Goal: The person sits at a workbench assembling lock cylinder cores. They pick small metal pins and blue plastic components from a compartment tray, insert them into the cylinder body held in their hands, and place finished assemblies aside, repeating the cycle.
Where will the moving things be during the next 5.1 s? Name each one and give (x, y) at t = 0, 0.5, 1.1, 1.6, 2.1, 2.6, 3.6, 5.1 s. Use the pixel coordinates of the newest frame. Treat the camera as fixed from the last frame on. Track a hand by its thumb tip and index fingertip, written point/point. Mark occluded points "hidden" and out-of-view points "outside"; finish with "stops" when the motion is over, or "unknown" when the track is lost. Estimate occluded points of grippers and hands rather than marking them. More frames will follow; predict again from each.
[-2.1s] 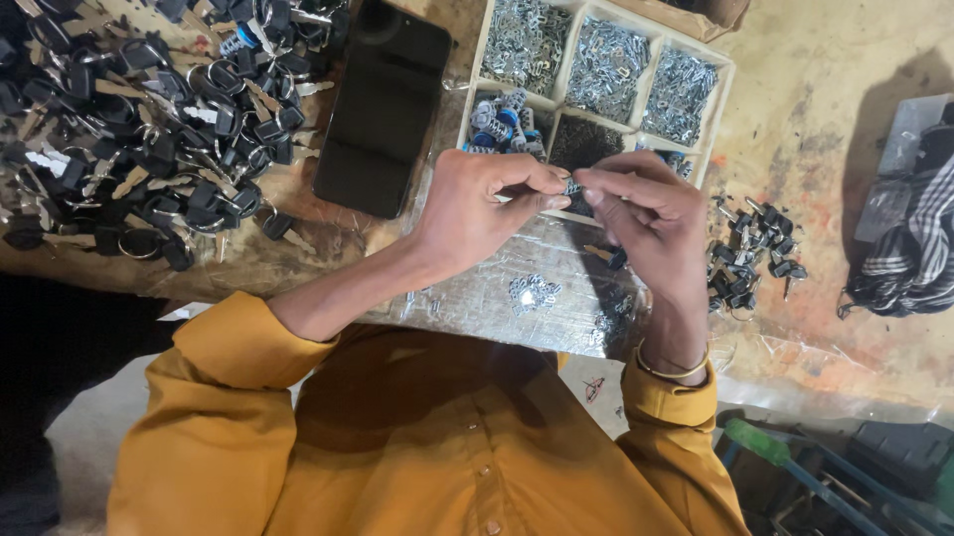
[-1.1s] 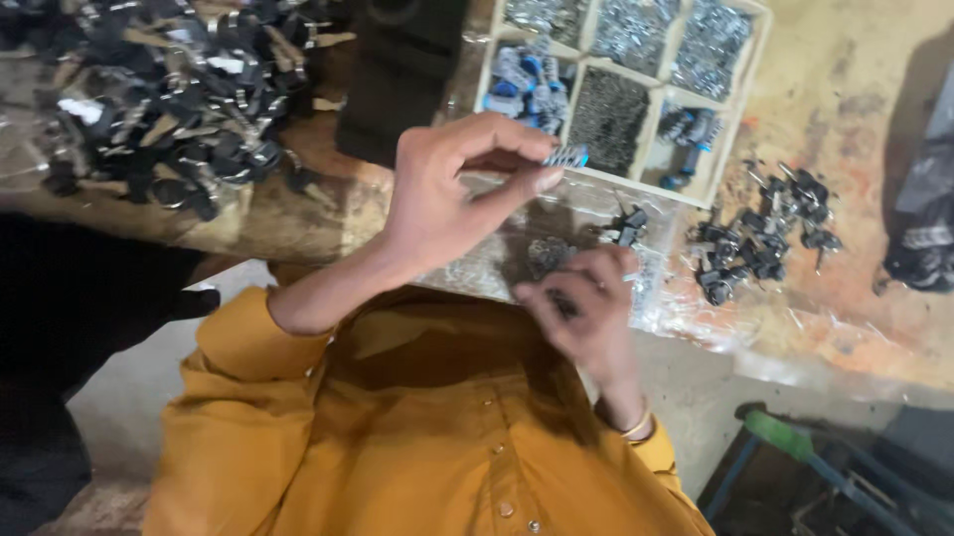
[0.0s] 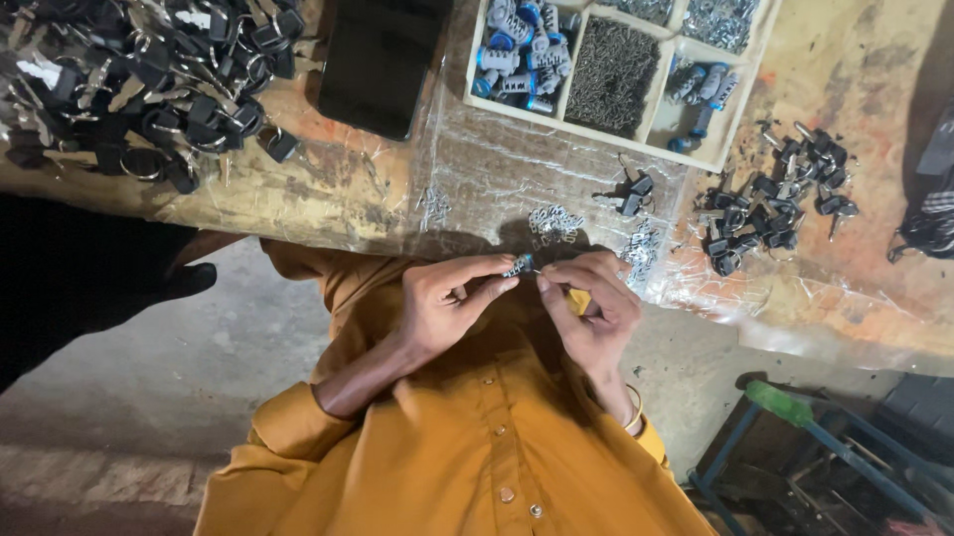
blue-capped lock cylinder core: (519, 265) (521, 277) (506, 274) (506, 271) (508, 271) (447, 258) (436, 252) (496, 270)
left hand: (506, 284)/(505, 263) (497, 291)/(507, 276) (497, 292)/(494, 267) (498, 285)/(494, 266) (498, 290)/(496, 268) (434, 278)/(429, 257) (425, 272)/(418, 254) (484, 287)/(485, 267)
right hand: (545, 279)/(551, 273) (559, 292)/(562, 275) (562, 298)/(618, 258) (579, 298)/(578, 286) (526, 278)/(540, 276) (472, 271)/(464, 239) (464, 288)/(496, 219) (532, 293)/(532, 289)

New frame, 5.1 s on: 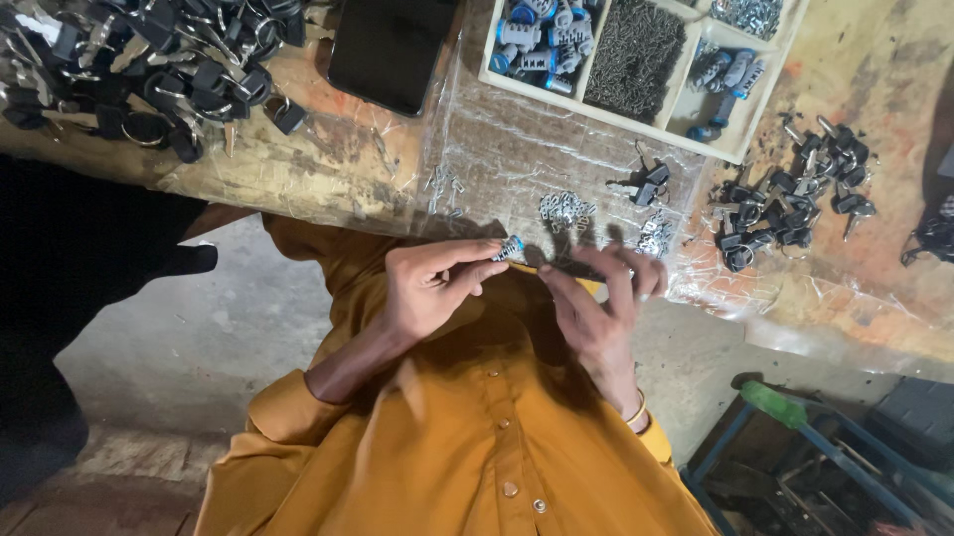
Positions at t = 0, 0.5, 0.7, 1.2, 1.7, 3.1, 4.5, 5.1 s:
blue-capped lock cylinder core: (508, 249) (510, 248) (501, 250) (452, 235) (480, 234) (487, 246) (514, 275) (521, 266)
black-headed keys on a ring: (647, 183) (647, 183) (647, 183) (647, 183) (647, 183) (647, 183) (551, 273) (557, 264)
left hand: (495, 265)/(496, 244) (493, 267)/(495, 246) (482, 270)/(484, 255) (439, 253)/(435, 233) (466, 253)/(463, 232) (463, 266)/(467, 253) (507, 286)/(490, 270) (511, 267)/(491, 253)
right hand: (544, 274)/(545, 268) (520, 267)/(536, 255) (507, 267)/(520, 259) (479, 266)/(482, 260) (489, 252)/(509, 235) (489, 265)/(503, 227) (525, 289)/(554, 288) (536, 275)/(562, 274)

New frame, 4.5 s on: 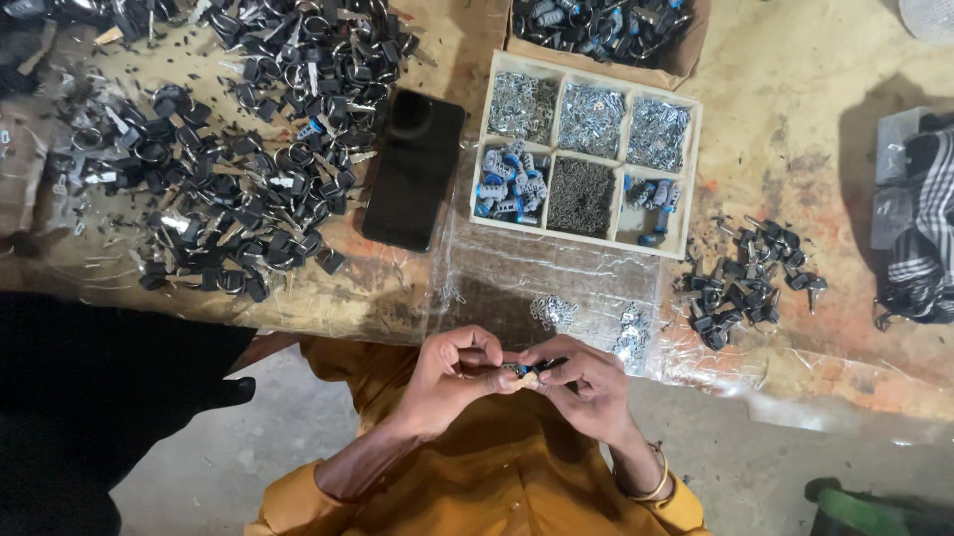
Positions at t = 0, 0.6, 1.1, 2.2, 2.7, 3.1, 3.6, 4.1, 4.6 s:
blue-capped lock cylinder core: (516, 369) (520, 360) (513, 364) (513, 374) (514, 376) (507, 369) (512, 373) (507, 378) (496, 361)
black-headed keys on a ring: (549, 365) (553, 357) (550, 368) (542, 381) (560, 377) (564, 372) (539, 376) (535, 379) (553, 363)
left hand: (510, 380)/(494, 367) (512, 363)/(493, 351) (513, 364)/(470, 354) (512, 380)/(470, 369) (501, 375)/(457, 365) (492, 367)/(450, 360) (500, 372)/(456, 372) (503, 383)/(457, 382) (489, 371)/(493, 356)
right hand: (527, 381)/(551, 377) (536, 369)/(557, 364) (528, 376)/(554, 379) (537, 379)/(554, 383) (556, 368)/(552, 366) (552, 377)/(558, 357) (532, 392)/(539, 376) (530, 395)/(537, 377) (549, 370)/(551, 356)

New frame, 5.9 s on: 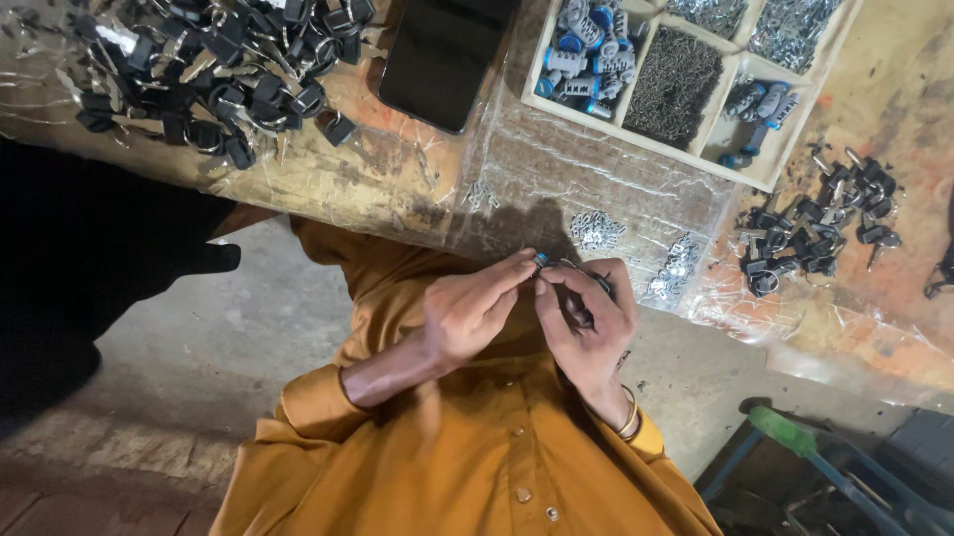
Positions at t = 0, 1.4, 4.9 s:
blue-capped lock cylinder core: (538, 262) (535, 294) hidden
black-headed keys on a ring: (592, 283) (611, 291) hidden
left hand: (514, 278)/(525, 260) (523, 298)/(516, 284) (432, 186)/(425, 185)
right hand: (544, 283)/(553, 270) (594, 294)/(601, 276) unknown

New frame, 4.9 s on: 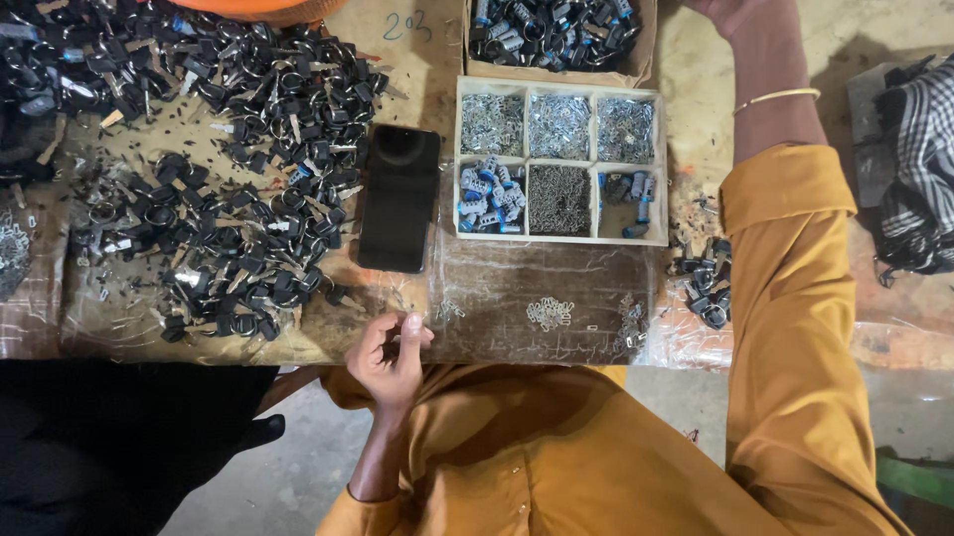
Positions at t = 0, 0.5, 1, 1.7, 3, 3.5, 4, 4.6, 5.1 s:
small brown cardboard box: hidden hidden (863, 74) (846, 176) hidden hidden hidden hidden hidden
left hand: (414, 316)/(410, 317) (413, 317)/(408, 319) (402, 325)/(403, 326) (402, 328)/(400, 331) (410, 323)/(408, 324) (409, 323)/(407, 325) (409, 326)/(408, 330) (424, 327)/(422, 323) (592, 220)/(588, 207)

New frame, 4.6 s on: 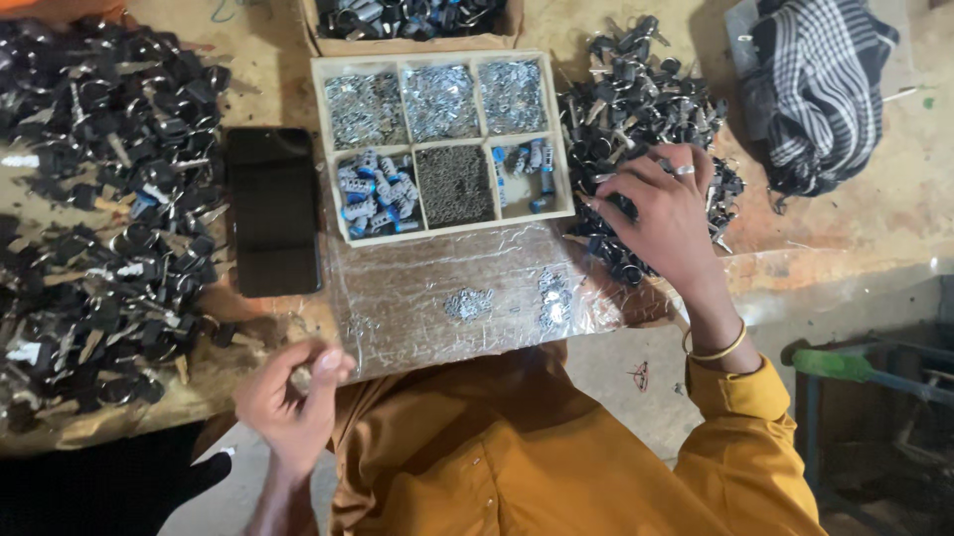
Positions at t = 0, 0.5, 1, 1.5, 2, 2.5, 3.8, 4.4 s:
black-headed keys on a ring: hidden hidden (651, 201) (672, 203) (554, 256) (536, 247) (514, 248) (514, 248)
blue-capped lock cylinder core: hidden hidden hidden hidden hidden (520, 125) (444, 185) (444, 190)
left hand: (332, 348)/(330, 343) (490, 202)/(484, 188) (494, 185)/(499, 177) (505, 207)/(496, 174) (510, 181)/(513, 185) (514, 123)/(508, 117) (445, 202)/(436, 178) (446, 202)/(438, 183)
right hand: (595, 207)/(604, 197) (595, 206)/(601, 196) (620, 207)/(640, 163) (655, 213)/(671, 182) (552, 264)/(553, 241) (538, 237)/(536, 220) (472, 187)/(468, 174) (468, 184)/(464, 173)

